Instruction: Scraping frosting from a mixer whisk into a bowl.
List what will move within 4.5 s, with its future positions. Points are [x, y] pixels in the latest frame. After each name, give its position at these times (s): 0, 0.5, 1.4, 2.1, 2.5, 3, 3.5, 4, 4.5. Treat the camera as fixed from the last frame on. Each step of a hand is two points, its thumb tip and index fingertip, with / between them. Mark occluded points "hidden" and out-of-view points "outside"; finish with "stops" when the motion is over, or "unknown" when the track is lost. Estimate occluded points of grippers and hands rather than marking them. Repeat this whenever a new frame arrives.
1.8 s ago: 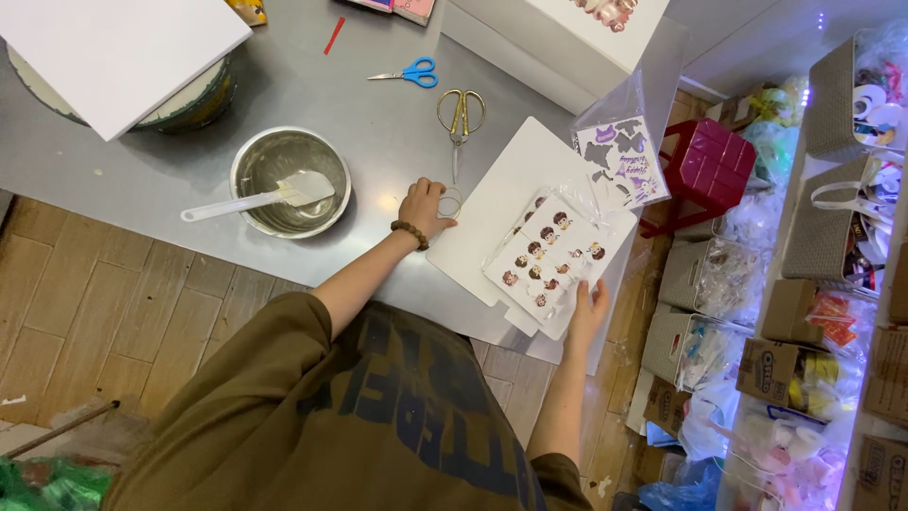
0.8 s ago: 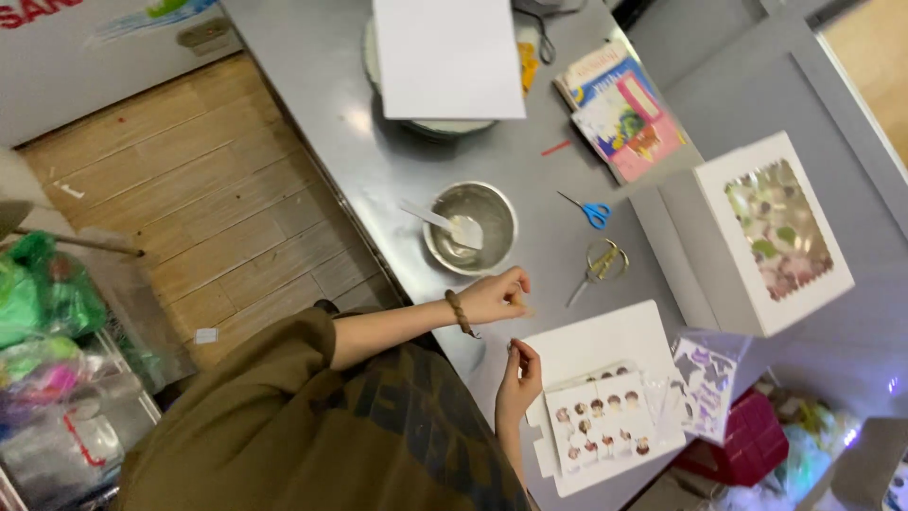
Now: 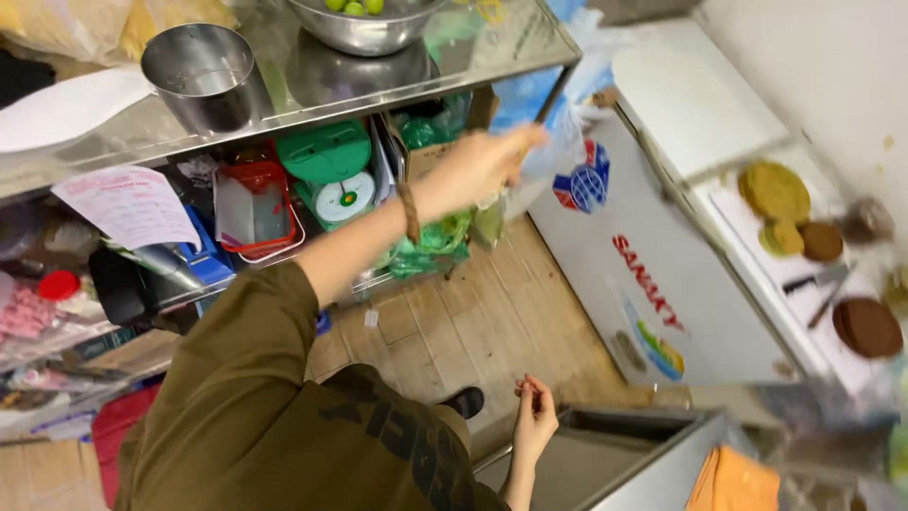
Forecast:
large orange cloth: [735, 483] [735, 483] [735, 483] [750, 382] [725, 399] stops
left hand: [514, 153]/[543, 134] [521, 8]/outside [668, 328]/[680, 330] [710, 365]/[735, 361] outside outside/[658, 508] outside outside outside
right hand: [530, 382]/[529, 374] [589, 294]/[583, 290] [639, 363]/[662, 387] outside outside outside outside outside outside

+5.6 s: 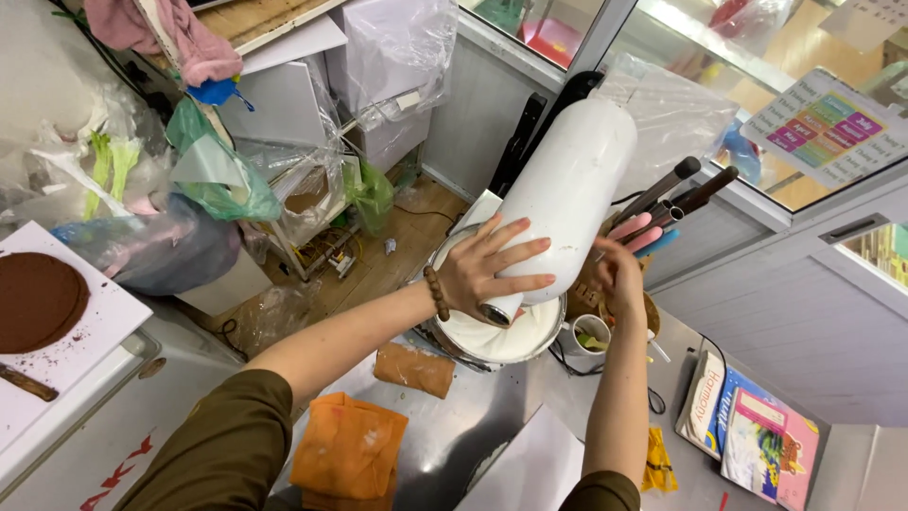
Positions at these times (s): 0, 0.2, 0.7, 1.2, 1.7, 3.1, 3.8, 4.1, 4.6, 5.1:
white stand mixer head: [567, 196] [560, 198] [590, 165] [607, 132] [607, 132] [607, 132] [607, 132] hidden hidden hidden
left hand: [532, 302]/[552, 278] [527, 285]/[551, 274] [588, 240]/[633, 178] [525, 203]/[541, 133] [360, 397]/[360, 398] [240, 186]/[236, 182] [234, 256]/[231, 226] [297, 477]/[330, 460] outside outside
right hand: [603, 248]/[585, 248] [600, 308]/[589, 297] [572, 450]/[566, 428] [510, 509]/[504, 485] [430, 502]/[425, 479] [354, 426]/[355, 421] [340, 469]/[349, 463] outside outside outside

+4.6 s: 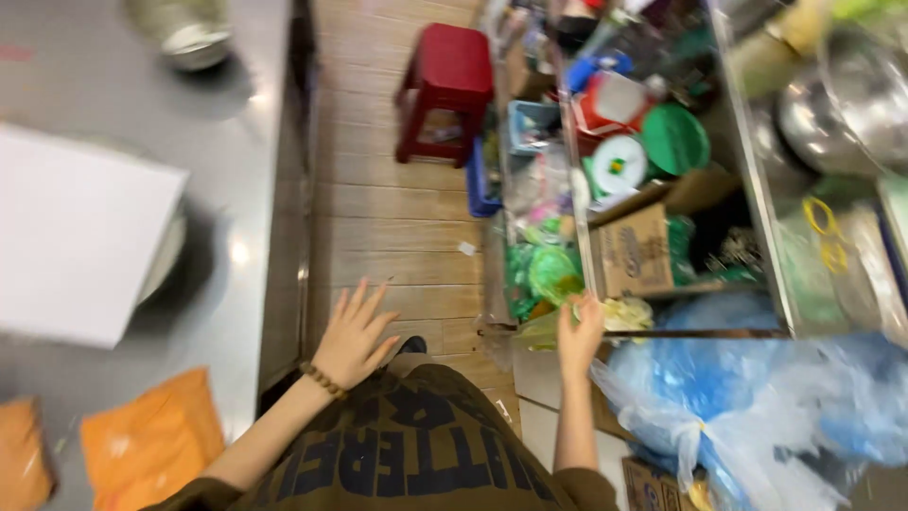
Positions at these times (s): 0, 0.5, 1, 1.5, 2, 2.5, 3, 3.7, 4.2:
open cardboard box: [660, 241] [703, 231] [771, 207] [802, 189] [790, 150] stops
green plastic bag: [684, 248] [684, 248] [748, 262] [709, 282] [733, 244] [710, 242] [732, 251] [691, 277] [718, 259]
left hand: [397, 337]/[394, 313] [584, 272]/[598, 258] [689, 260]/[702, 266] [714, 279]/[719, 268] [732, 238]/[743, 233] [750, 218]/[764, 217] [740, 230]/[753, 233] [673, 261]/[680, 257] [666, 261]/[678, 263]
right hand: [562, 307]/[571, 298] [669, 265]/[692, 256] [684, 262]/[690, 256] [691, 266]/[697, 259] [684, 261]/[686, 256] [747, 285]/[741, 287] [789, 243]/[801, 264] [806, 259]/[826, 269] [823, 269]/[839, 277]

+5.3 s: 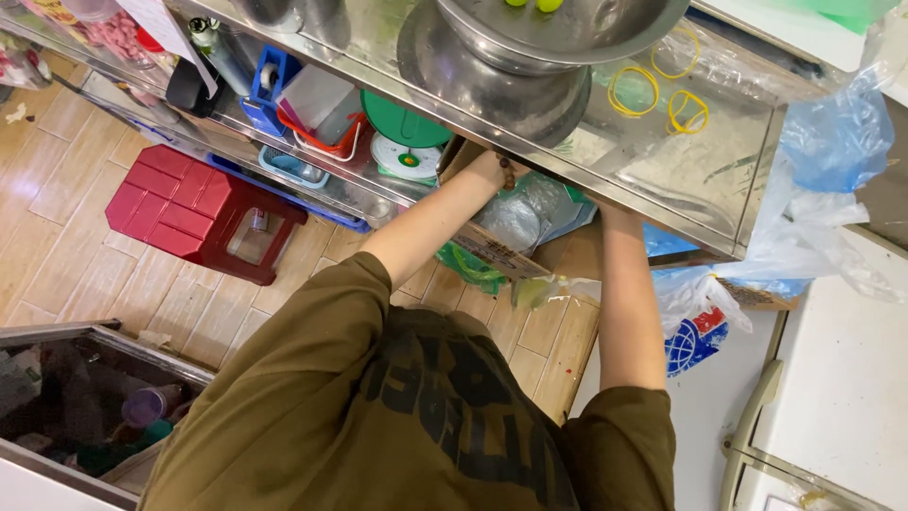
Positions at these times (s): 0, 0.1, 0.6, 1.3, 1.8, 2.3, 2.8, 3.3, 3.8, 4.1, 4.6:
green plastic bag: [570, 202] [570, 202] [570, 202] [570, 202] [570, 202] [570, 202] [570, 202] [570, 202] [542, 158] [542, 140] [496, 126]
left hand: [534, 124]/[550, 121] [535, 130]/[546, 129] [520, 200]/[527, 196] [524, 185]/[497, 177] [537, 119]/[536, 110] [519, 124]/[521, 123] [471, 86]/[471, 71] [496, 184]/[516, 154] [554, 110]/[556, 81] [551, 107]/[552, 84] [499, 112]/[498, 101]
right hand: [584, 152]/[621, 128] [583, 158]/[621, 133] [596, 140]/[640, 109] [635, 189]/[670, 162] unknown

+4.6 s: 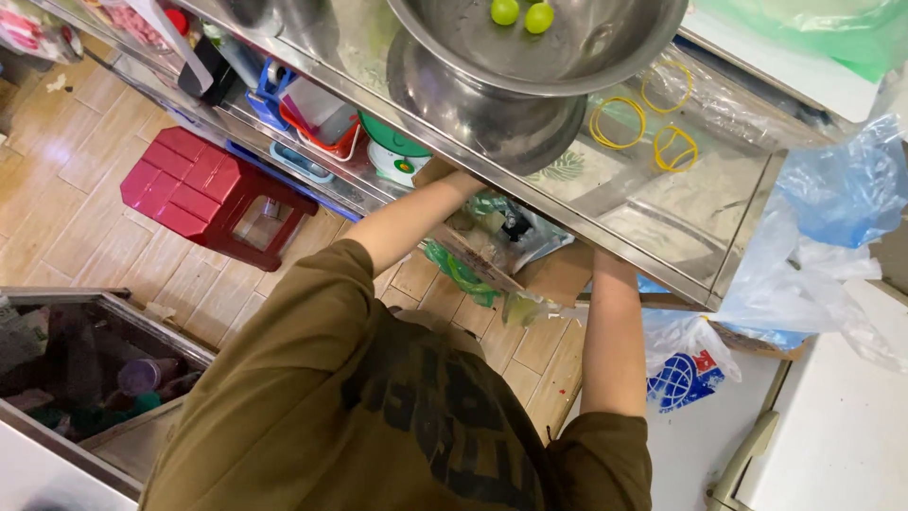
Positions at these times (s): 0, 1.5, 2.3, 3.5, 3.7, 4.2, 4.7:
clear plastic glove: hidden [442, 341] outside outside outside outside outside
left hand: [493, 202]/[493, 191] [474, 269]/[478, 269] outside outside outside outside outside
right hand: [586, 207]/[620, 183] [513, 309]/[521, 252] outside outside outside outside outside

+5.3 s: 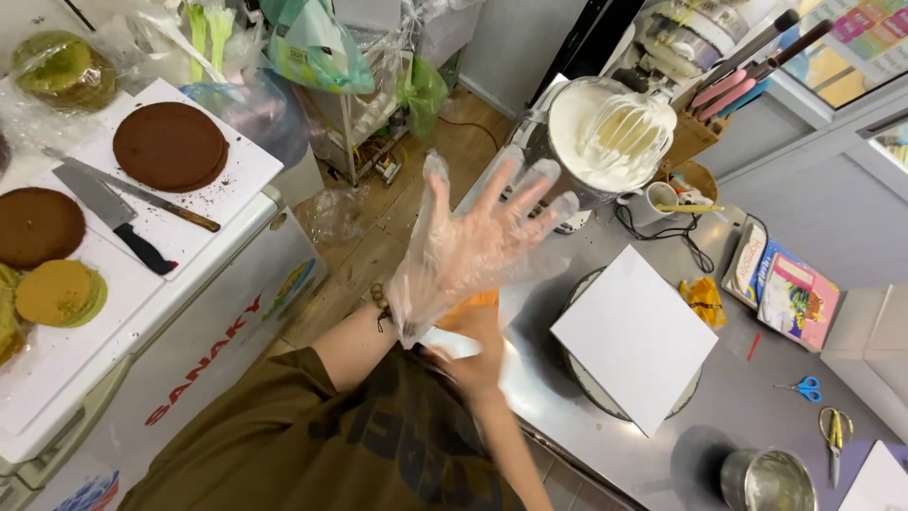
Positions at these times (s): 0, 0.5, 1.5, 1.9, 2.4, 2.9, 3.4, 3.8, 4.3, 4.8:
clear plastic glove: [475, 241] [461, 189] [595, 51] [595, 35] [530, 120] [619, 120] [667, 107] [608, 85] [546, 116] [608, 112]
left hand: [422, 170]/[513, 158] [433, 115]/[516, 140] [655, 39]/[666, 35] [654, 39]/[671, 22] [567, 150]/[589, 98] [660, 133]/[650, 127] [648, 126]/[644, 121] [643, 105]/[622, 98] [592, 118]/[603, 75] [656, 111]/[635, 110]
right hand: [446, 335]/[463, 328] [510, 211]/[541, 201] [442, 266]/[439, 272] [460, 278]/[455, 282] [455, 284]/[455, 290] [457, 292]/[459, 298] [472, 303]/[472, 306] [467, 302]/[467, 305] [463, 301]/[465, 306] [461, 298]/[463, 303]

